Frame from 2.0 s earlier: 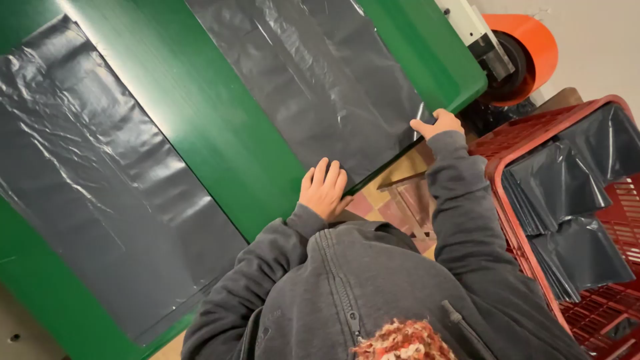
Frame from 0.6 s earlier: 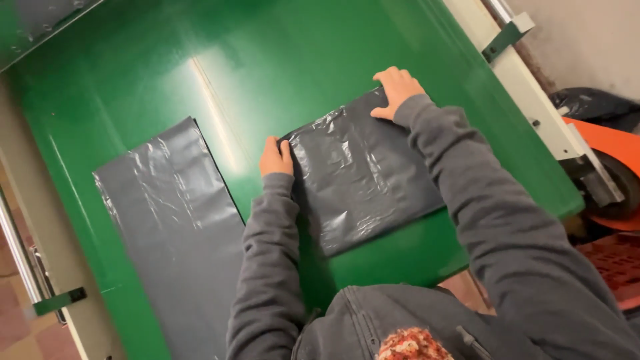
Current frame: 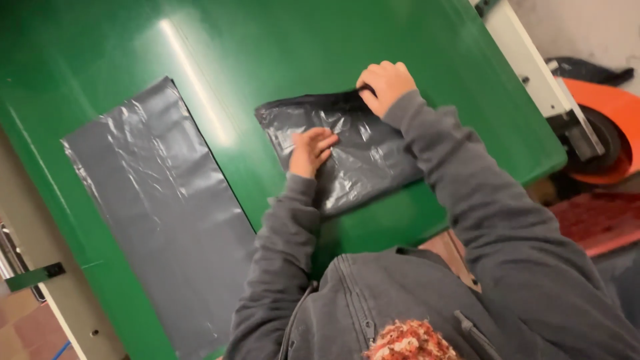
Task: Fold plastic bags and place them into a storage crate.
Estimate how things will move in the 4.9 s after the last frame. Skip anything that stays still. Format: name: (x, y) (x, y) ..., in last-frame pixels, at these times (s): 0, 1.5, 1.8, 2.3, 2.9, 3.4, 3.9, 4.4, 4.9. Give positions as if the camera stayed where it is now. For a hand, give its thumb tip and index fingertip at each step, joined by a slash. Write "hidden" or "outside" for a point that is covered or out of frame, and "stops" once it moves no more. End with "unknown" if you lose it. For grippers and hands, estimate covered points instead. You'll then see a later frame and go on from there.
dark gray plastic bag: (345, 150) (376, 181) stops
dark gray plastic bag: (160, 215) (160, 215) (160, 215) (179, 236) (228, 234) (245, 209) (231, 209) (225, 252) (254, 245)
left hand: (297, 130)/(324, 128) (347, 186)/(333, 190) (315, 250)/(291, 233) outside/(209, 351) outside (126, 222)/(120, 218) (134, 227)/(175, 215) (175, 331)/(141, 320) (217, 281)/(226, 276)
right hand: (361, 94)/(362, 88) (401, 189)/(396, 194) (407, 212)/(417, 199) (238, 343)/(216, 321) (298, 303)/(294, 293) (228, 171)/(227, 147) (195, 183)/(189, 168) (262, 264)/(248, 264) (257, 306)/(237, 304)

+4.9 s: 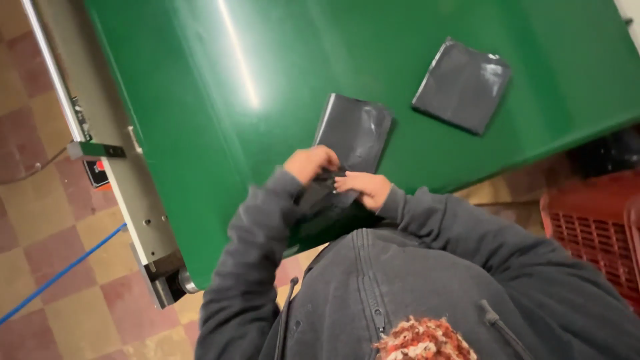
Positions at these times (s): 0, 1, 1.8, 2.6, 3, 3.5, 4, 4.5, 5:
dark gray plastic bag: (348, 148) (453, 93) (455, 115) outside outside outside outside hidden hidden
dark gray plastic bag: hidden hidden hidden hidden outside outside (476, 49) (488, 57) (419, 54)
left hand: (327, 159)/(332, 160) (442, 76)/(423, 79) (449, 95)/(443, 82) (489, 170)/(495, 156) (464, 193)/(440, 200) (463, 184)/(455, 164) (474, 176)/(473, 142) (453, 163)/(454, 155) (356, 8)/(350, 8)
right hand: (358, 195)/(340, 187) (495, 79)/(524, 58) (484, 95)/(513, 53) outside outside (549, 128)/(580, 106) (545, 118)/(569, 107) (628, 95)/(614, 96) outside

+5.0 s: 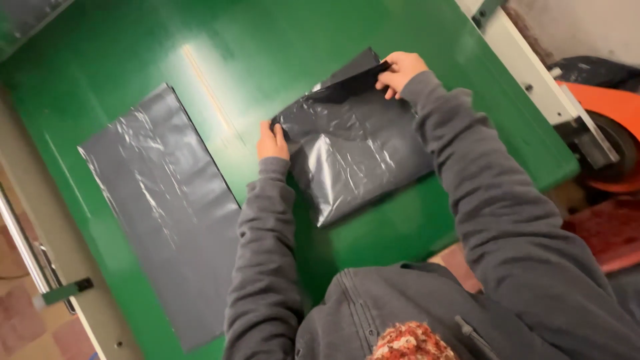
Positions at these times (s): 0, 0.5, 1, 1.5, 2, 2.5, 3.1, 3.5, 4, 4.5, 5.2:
dark gray plastic bag: (355, 140) (352, 141) (361, 158) (371, 162) (389, 176) (403, 162) stops
dark gray plastic bag: (165, 215) (165, 215) (165, 215) (165, 215) (165, 215) (165, 215) (147, 279) (182, 302) (203, 217) (199, 221) (190, 278)
left hand: (278, 124)/(273, 123) (338, 138)/(329, 131) (279, 174)/(303, 164) (346, 221)/(341, 220) (365, 181)/(353, 186) (310, 256)/(289, 243) (227, 343)/(218, 341) outside (101, 234)/(92, 230) (87, 233)/(73, 232) (117, 334)/(114, 312)
right hand: (382, 77)/(376, 68) (367, 86)/(366, 68) (416, 153)/(410, 149) (374, 210)/(362, 194) (414, 193)/(406, 185) (397, 207)/(399, 195) (245, 345)/(210, 336) (288, 334)/(283, 330) (201, 179)/(198, 166) (187, 177)/(183, 156) (232, 273)/(216, 276)

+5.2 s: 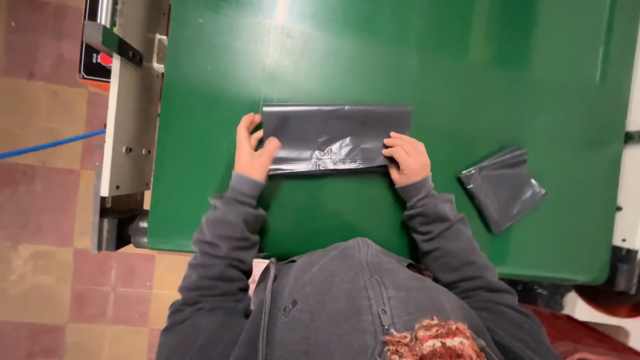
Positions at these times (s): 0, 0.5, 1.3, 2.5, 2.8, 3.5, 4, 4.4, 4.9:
dark gray plastic bag: (335, 139) (364, 159) (458, 182) (579, 294) outside hidden hidden hidden hidden
dark gray plastic bag: hidden hidden hidden hidden hidden outside outside (590, 215) (639, 249)
left hand: (268, 137)/(258, 117) (341, 213)/(342, 205) (476, 182)/(466, 171) outside outside (523, 328)/(539, 313) (491, 321)/(503, 302) (493, 309)/(522, 273) (525, 308)/(535, 300)
right hand: (392, 160)/(387, 152) (354, 215)/(341, 201) (501, 194)/(518, 190) outside outside outside (594, 264)/(624, 259) (567, 259)/(607, 262) outside

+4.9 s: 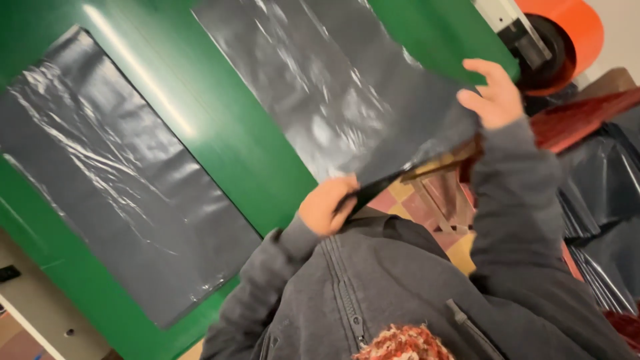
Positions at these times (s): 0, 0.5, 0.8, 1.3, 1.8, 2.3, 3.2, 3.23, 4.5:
dark gray plastic bag: (335, 95) (307, 74) (300, 76) (299, 80) (334, 80) (355, 95) (333, 98) stops
dark gray plastic bag: (120, 180) (120, 180) (120, 180) (120, 180) (120, 180) (120, 180) (123, 178) (118, 180) (187, 143)
left hand: (352, 198)/(351, 187) (226, 61)/(221, 60) (222, 53)/(214, 58) (226, 74)/(277, 55) (299, 130)/(274, 114) (354, 133)/(347, 133) (219, 280)/(169, 254) (216, 286)/(168, 261) (30, 158)/(22, 157)
right hand: (463, 97)/(469, 74) outside (302, 1)/outside (318, 14)/(313, 7) (386, 83)/(378, 75) (356, 152)/(338, 139) (235, 224)/(217, 210) (224, 231)/(206, 217) (144, 100)/(146, 85)

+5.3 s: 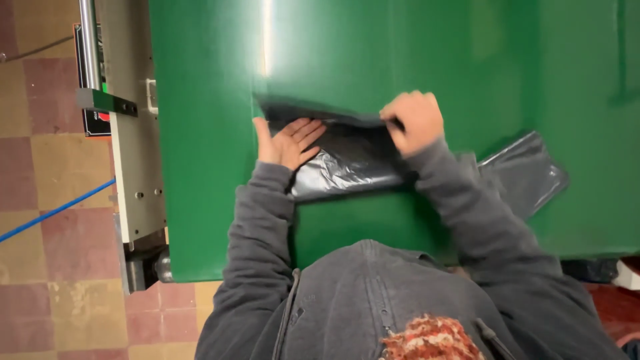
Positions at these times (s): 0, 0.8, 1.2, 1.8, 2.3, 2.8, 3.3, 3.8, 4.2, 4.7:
dark gray plastic bag: (345, 150) (367, 170) (374, 162) (527, 170) (494, 169) (525, 228) outside hidden hidden hidden
left hand: (254, 117)/(310, 119) (360, 234)/(363, 223) (377, 172)/(354, 164) (572, 169)/(550, 148) (551, 174)/(530, 155) outside (594, 299)/(618, 287) (503, 263)/(480, 264) (488, 258)/(475, 266) (512, 264)/(511, 235)
right hand: (386, 121)/(383, 116) (367, 235)/(356, 226) (401, 191)/(401, 197) (605, 199)/outside (587, 202)/(631, 192) outside outside outside (593, 218)/(609, 203) (609, 219)/(636, 208)

